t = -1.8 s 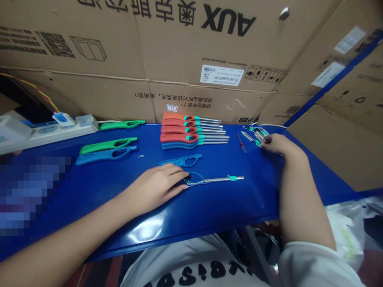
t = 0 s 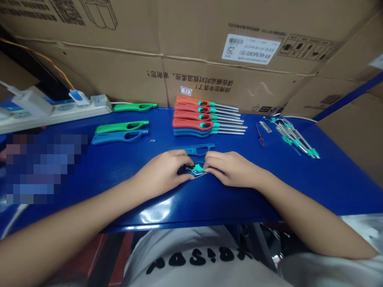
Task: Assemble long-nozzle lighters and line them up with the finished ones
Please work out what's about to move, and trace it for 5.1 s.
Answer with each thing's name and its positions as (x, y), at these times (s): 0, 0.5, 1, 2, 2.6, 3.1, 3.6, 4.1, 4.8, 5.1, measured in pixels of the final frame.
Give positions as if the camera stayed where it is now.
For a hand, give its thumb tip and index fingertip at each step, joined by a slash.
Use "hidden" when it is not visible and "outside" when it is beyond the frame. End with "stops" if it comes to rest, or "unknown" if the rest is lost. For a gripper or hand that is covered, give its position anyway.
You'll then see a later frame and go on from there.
blue long-nozzle lighter body: (199, 171) (198, 172) (203, 168) (203, 164) stops
small clear gas tank: (266, 127) (266, 127) (266, 127) (264, 125) (266, 126) (190, 148) (187, 147) (188, 153) stops
left hand: (192, 175)/(194, 168) (192, 176)/(193, 168) (196, 176)/(199, 162) (188, 169)/(190, 165) (188, 168)/(188, 165) (200, 157)/(200, 155) (200, 151)/(193, 155) (201, 155)/(199, 158) (198, 160)/(200, 157) (199, 158)/(199, 156)
right hand: (207, 170)/(206, 172) (208, 172)/(207, 175) (223, 147)/(213, 143) (268, 127)/(269, 125) (267, 127)/(269, 128) (193, 163)/(193, 160) (199, 174)/(200, 174) (201, 153)/(207, 152) (201, 154)/(207, 154) (202, 155)/(207, 156)

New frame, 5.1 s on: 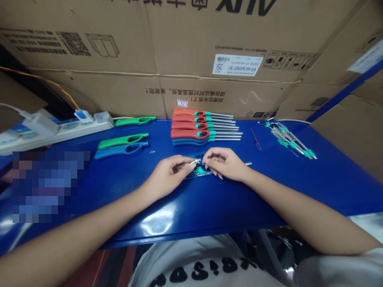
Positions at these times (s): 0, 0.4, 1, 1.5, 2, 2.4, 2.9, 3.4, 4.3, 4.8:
left hand: (197, 166)/(198, 165) (197, 164)/(197, 161) (199, 167)/(197, 163) (199, 167)/(197, 163) (198, 169)/(199, 164) (198, 169)/(201, 164) (199, 168)/(201, 164) (200, 169)/(203, 167) (199, 164)/(199, 160) (194, 175)/(193, 172)
right hand: (200, 164)/(205, 164) (201, 169)/(199, 168) (203, 162)/(200, 164) (203, 163)/(200, 165) (202, 165)/(202, 167) (201, 165)/(203, 167) (201, 161)/(205, 164) (200, 163)/(205, 166) (203, 154)/(204, 158) (210, 144)/(209, 148)

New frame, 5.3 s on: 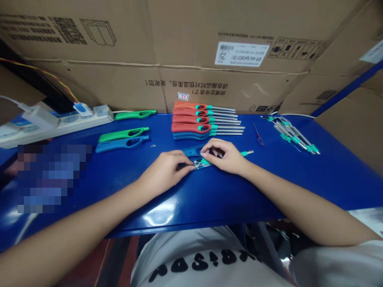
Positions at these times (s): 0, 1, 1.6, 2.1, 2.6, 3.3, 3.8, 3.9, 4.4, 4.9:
blue handle cover half: (191, 151) (191, 151) (191, 151) (191, 151) (191, 151) (195, 140) (199, 149) (199, 152) (196, 162) (196, 163)
left hand: (193, 167)/(195, 168) (193, 168)/(194, 168) (192, 167)/(192, 167) (198, 178)/(205, 169) (193, 171)/(205, 169) (192, 168)/(193, 168) (191, 158)/(198, 145) (190, 159)/(197, 146) (193, 170)/(195, 159) (192, 171)/(194, 162)
right hand: (202, 155)/(203, 154) (199, 163)/(201, 160) (208, 156)/(207, 156) (216, 163)/(213, 165) (212, 158)/(204, 156) (215, 147)/(216, 147) (213, 148)/(211, 145) (213, 151)/(209, 148) (209, 167)/(203, 158) (207, 168)/(203, 157)

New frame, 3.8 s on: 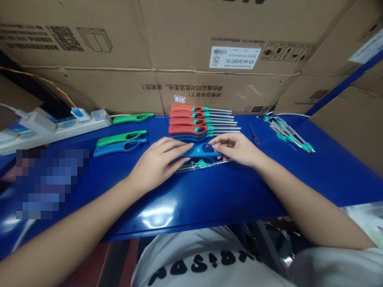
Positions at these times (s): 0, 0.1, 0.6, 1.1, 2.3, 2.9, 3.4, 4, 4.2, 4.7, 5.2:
blue long-nozzle lighter body: (202, 166) (203, 166) (202, 166) (201, 166) (204, 150) (202, 154) (200, 147) (203, 154) (203, 157) (203, 160) (212, 167)
blue handle cover half: (196, 151) (197, 153) (194, 164) (194, 164) (193, 150) (193, 154) (189, 148) (192, 154) (192, 158) (195, 161) (201, 167)
left hand: (188, 160)/(194, 146) (188, 161)/(194, 148) (190, 171)/(193, 160) (190, 173)/(192, 164) (186, 148)/(182, 158) (189, 162)/(189, 156) (183, 156)/(182, 150) (186, 161)/(189, 152) (187, 166)/(191, 156) (190, 169)/(192, 158) (191, 172)/(195, 161)
right hand: (210, 149)/(208, 147) (210, 152)/(206, 149) (206, 168)/(201, 159) (205, 169)/(200, 159) (214, 153)/(206, 141) (209, 156)/(204, 147) (228, 143)/(228, 143) (212, 155)/(214, 155) (213, 157)/(217, 158) (212, 160)/(218, 162) (251, 136)/(258, 135)

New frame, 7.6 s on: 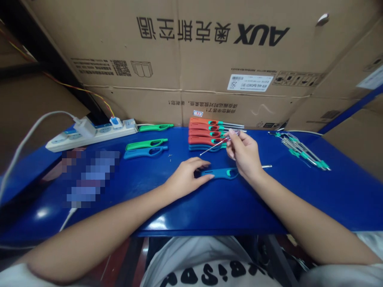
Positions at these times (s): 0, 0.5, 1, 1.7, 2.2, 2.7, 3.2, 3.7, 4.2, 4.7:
blue long-nozzle lighter body: (226, 173) (228, 172) (228, 172) (225, 173) (218, 174) (214, 176) (211, 178) (212, 179) (213, 178) (216, 177)
blue handle cover half: (218, 173) (220, 172) (220, 172) (219, 173) (213, 174) (211, 176) stops
small red-handled screwdriver: (220, 143) (225, 144) (227, 144) (224, 154) (220, 154) (217, 158) (215, 159) (217, 161) stops
left hand: (213, 176)/(213, 166) (210, 162)/(209, 157) (208, 164)/(209, 164) (212, 176)/(211, 178) (212, 181)/(214, 166) (210, 182)/(214, 174) (211, 182)/(212, 177) (212, 184)/(211, 179) stops
right hand: (228, 129)/(225, 137) (235, 128)/(231, 136) (236, 127)/(231, 136) (217, 156)/(212, 142) (217, 156)/(211, 135) (214, 159)/(207, 141) (212, 164)/(202, 145) (210, 164)/(201, 147) (210, 161)/(202, 147) (215, 156)/(204, 141)

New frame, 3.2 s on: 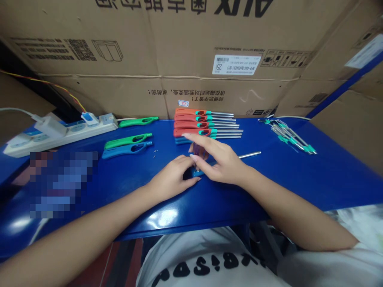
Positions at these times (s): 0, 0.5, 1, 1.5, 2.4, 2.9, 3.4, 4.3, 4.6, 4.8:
right hand: (196, 158)/(183, 139) (194, 159)/(182, 141) (193, 155)/(184, 141) (199, 149)/(185, 134) (194, 154)/(188, 142) (196, 155)/(186, 145) (197, 154)/(182, 144) (197, 154)/(184, 148) (199, 156)/(182, 150) (195, 159)/(187, 153)

